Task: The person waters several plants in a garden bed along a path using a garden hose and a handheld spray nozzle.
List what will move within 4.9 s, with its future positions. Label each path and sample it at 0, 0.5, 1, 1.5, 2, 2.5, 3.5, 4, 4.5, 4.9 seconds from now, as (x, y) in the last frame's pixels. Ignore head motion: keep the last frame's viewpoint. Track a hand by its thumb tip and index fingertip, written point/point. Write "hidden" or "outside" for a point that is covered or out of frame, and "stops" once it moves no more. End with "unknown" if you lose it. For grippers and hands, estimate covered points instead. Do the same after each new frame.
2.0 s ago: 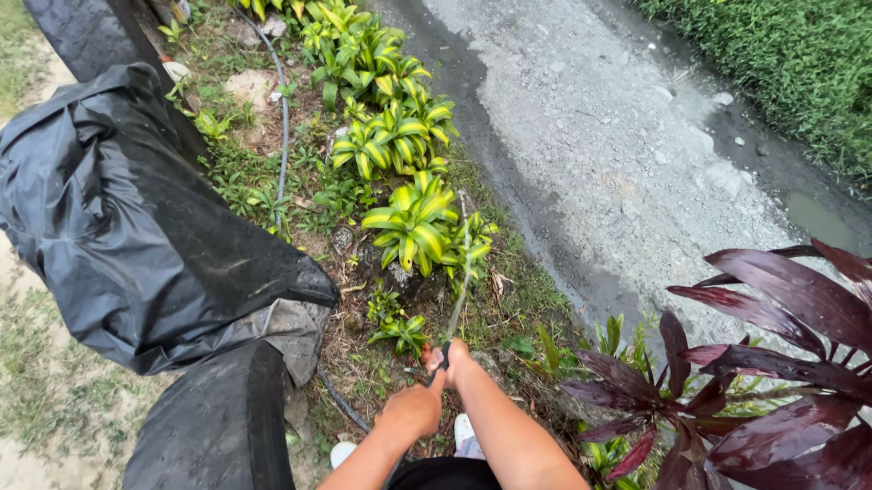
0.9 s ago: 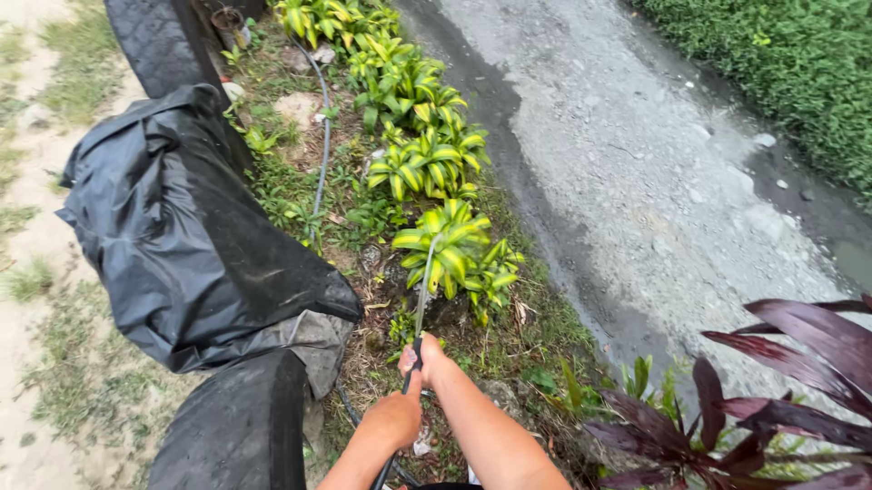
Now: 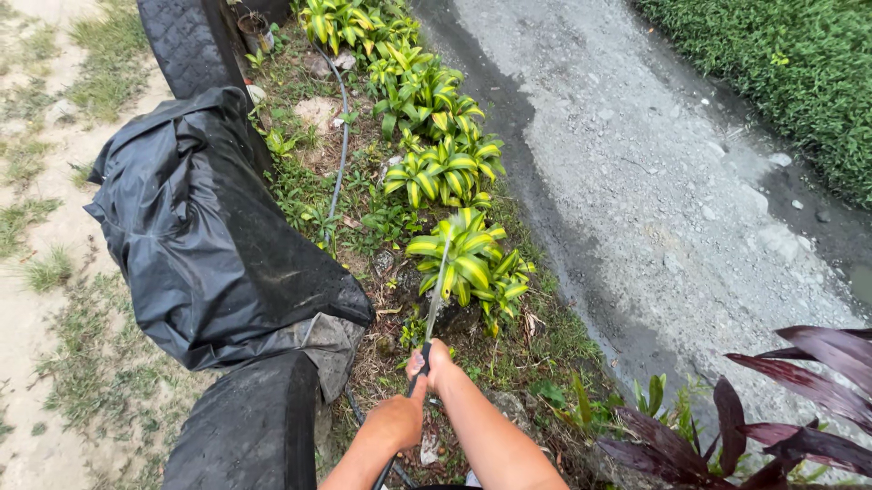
dark garden hose with nozzle end: (424, 361) (423, 318) (424, 355) (403, 361) (416, 343) (417, 345) (403, 308) (403, 245) (410, 250) (414, 286)
left hand: (406, 424)/(417, 375) (404, 376)/(416, 334) (402, 362)/(411, 329) (406, 377)/(413, 351) (407, 382)/(414, 358) (406, 386)/(415, 355) (398, 349)/(402, 325) (396, 287)/(398, 270) (401, 291)/(406, 273) (404, 327)/(410, 306)
right hand: (424, 342)/(422, 353) (425, 296)/(422, 315) (427, 314)/(417, 334) (422, 338)/(410, 357) (417, 328)/(413, 344) (419, 329)/(415, 347) (406, 288)/(401, 312) (405, 234)/(400, 254) (414, 245)/(408, 263) (418, 277)/(412, 292)

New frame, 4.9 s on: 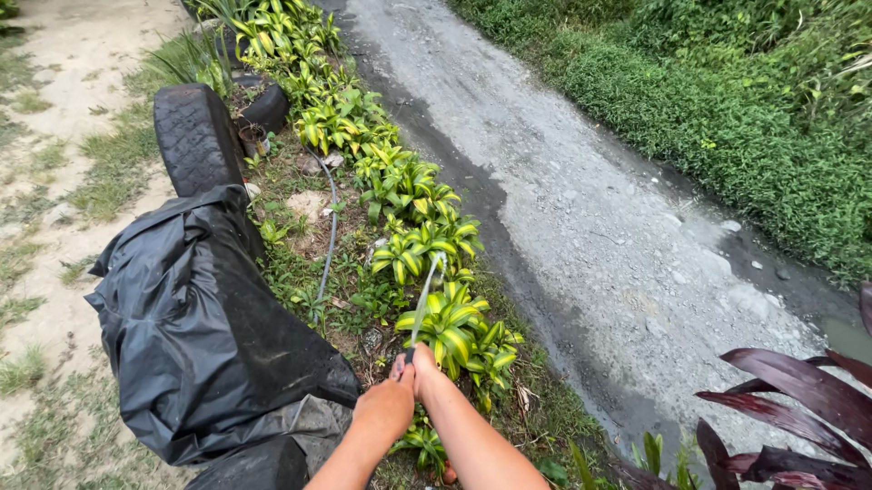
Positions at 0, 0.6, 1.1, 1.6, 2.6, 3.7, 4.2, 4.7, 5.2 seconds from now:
dark garden hose with nozzle end: (409, 357) (423, 398) (427, 413) (427, 420) (421, 423) (422, 442) (424, 418) (437, 391) (450, 399)
left hand: (401, 399)/(405, 377) (418, 433)/(420, 412) (423, 447)/(421, 421) (422, 456)/(421, 433) (416, 469)/(419, 435) (417, 482)/(418, 448) (421, 456)/(416, 438) (439, 435)/(431, 415) (446, 415)/(442, 409)
right hand: (412, 348)/(407, 363) (425, 381)/(419, 396) (426, 394)/(420, 409) (427, 402)/(420, 420) (426, 413)/(422, 429) (429, 428)/(422, 445) (434, 412)/(428, 433) (442, 383)/(434, 395) (454, 384)/(443, 396)

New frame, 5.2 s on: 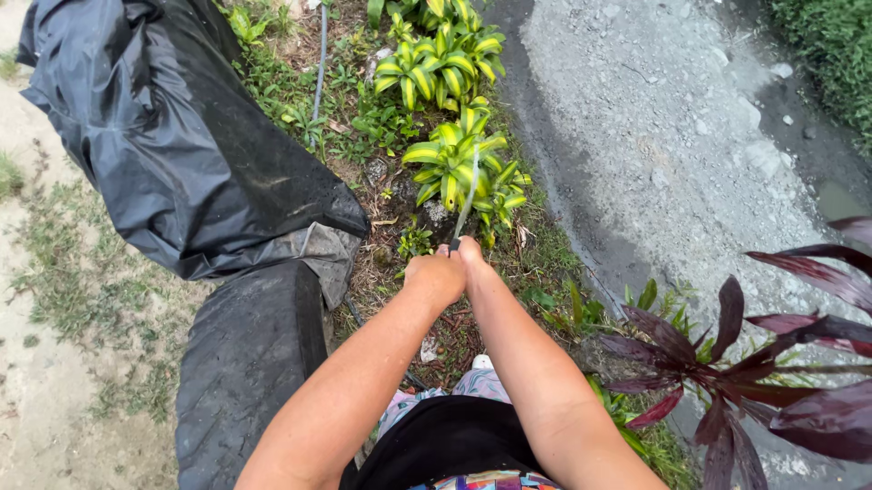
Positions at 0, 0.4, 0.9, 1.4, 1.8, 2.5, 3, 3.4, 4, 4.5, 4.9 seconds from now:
dark garden hose with nozzle end: (454, 246) (458, 255) (464, 279) (432, 251) (410, 260) (424, 261) (403, 186) (393, 162) (396, 170) (398, 179) (380, 209)
left hand: (453, 263)/(448, 256) (458, 262)/(449, 269) (453, 316)/(458, 290) (427, 285)/(425, 262) (403, 299)/(404, 275) (421, 287)/(418, 270) (402, 226)/(396, 190) (393, 208)/(388, 166) (389, 224)/(392, 175) (391, 232)/(392, 192) (380, 248)/(375, 222)
right hand: (456, 231)/(444, 241) (459, 242)/(448, 254) (464, 267)/(454, 278) (435, 242)/(426, 254) (414, 246)/(406, 258) (430, 252)/(423, 264) (407, 172)/(399, 189) (394, 149)/(391, 169) (400, 158)/(394, 172) (401, 167)/(394, 183) (385, 196)/(378, 210)

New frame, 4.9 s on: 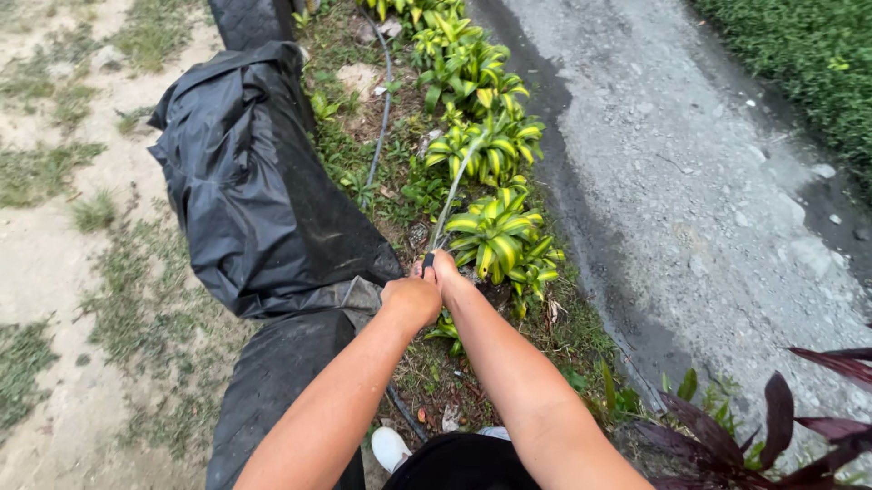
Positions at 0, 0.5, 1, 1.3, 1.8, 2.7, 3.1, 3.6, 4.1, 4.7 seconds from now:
dark garden hose with nozzle end: (428, 261) (424, 253) (435, 217) (447, 224) (458, 206) (460, 201) (457, 206) (458, 213) (464, 219) (469, 208)
left hand: (426, 294)/(424, 272) (422, 292)/(420, 265) (430, 260)/(431, 223) (444, 257)/(443, 226) (452, 250)/(454, 212) (456, 237)/(457, 203) (452, 238)/(455, 204) (454, 246)/(454, 216) (458, 253)/(460, 223) (460, 250)/(462, 217)
right hand: (432, 251)/(425, 263) (425, 247)/(419, 255) (438, 207)/(431, 219) (450, 211)/(443, 223) (465, 188)/(453, 205) (467, 182)/(455, 199) (463, 188)/(453, 205) (463, 198)/(453, 213) (465, 208)/(458, 218) (471, 201)/(463, 213)

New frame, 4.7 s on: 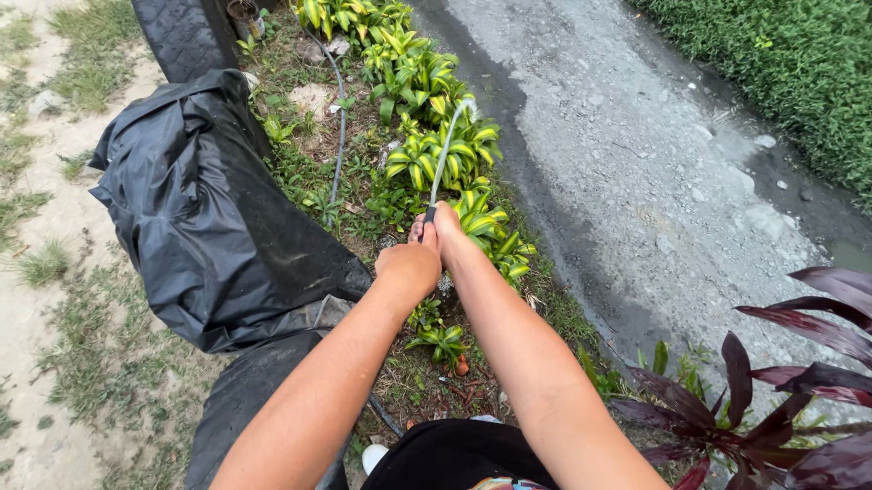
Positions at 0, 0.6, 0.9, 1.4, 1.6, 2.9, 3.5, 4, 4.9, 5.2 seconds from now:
dark garden hose with nozzle end: (429, 216) (444, 235) (446, 231) (442, 238) (441, 253) (399, 264) (387, 258) (383, 277) (389, 270) (391, 272)
left hand: (423, 261)/(422, 227) (437, 272)/(436, 240) (438, 271)/(440, 237) (436, 279)/(436, 246) (432, 290)/(436, 254) (395, 300)/(394, 268) (386, 308)/(382, 267) (384, 312)/(377, 281) (387, 309)/(382, 273) (389, 312)/(386, 278)
right hand: (432, 209)/(425, 222) (446, 223)/(437, 238) (447, 226)/(440, 236) (446, 230)/(438, 242) (443, 243)/(434, 253) (398, 252)/(397, 268) (388, 250)/(386, 264) (386, 262)/(381, 277) (390, 257)/(384, 270) (393, 261)/(388, 274)

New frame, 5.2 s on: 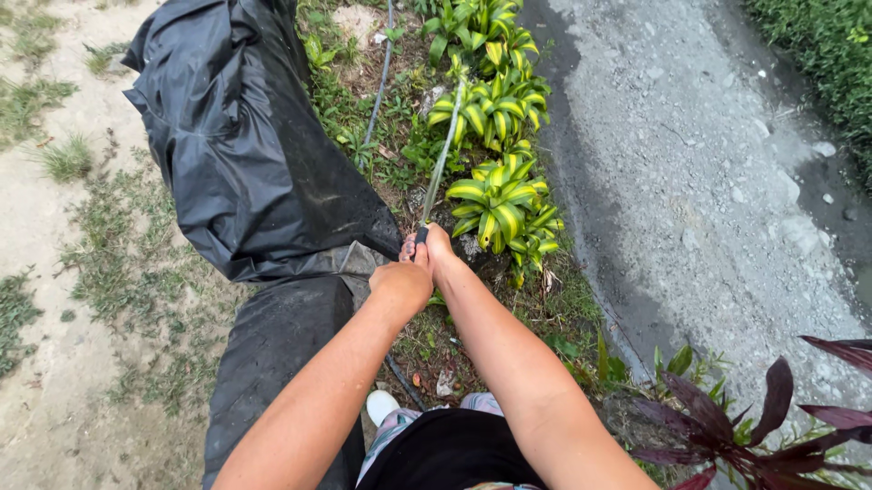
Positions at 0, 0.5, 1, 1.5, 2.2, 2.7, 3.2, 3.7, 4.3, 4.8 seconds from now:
dark garden hose with nozzle end: (421, 237) (419, 254) (404, 273) (434, 272) (475, 279) (477, 248) (480, 165) (475, 175) (478, 224) (455, 181)
left hand: (416, 279)/(417, 243) (415, 294)/(413, 260) (406, 309)/(401, 277) (430, 311)/(431, 279) (461, 326)/(471, 285) (458, 296)/(468, 256) (471, 230)/(472, 189) (469, 247)/(467, 201) (460, 279)/(470, 251) (446, 250)/(450, 212)
right hand: (421, 225)/(415, 237) (419, 245)/(414, 258) (403, 266)/(401, 276) (436, 264)/(432, 276) (479, 271)/(470, 280) (493, 216)/(482, 230) (482, 128)/(474, 143) (473, 147)/(470, 157) (478, 199)/(473, 210) (452, 153)/(453, 168)

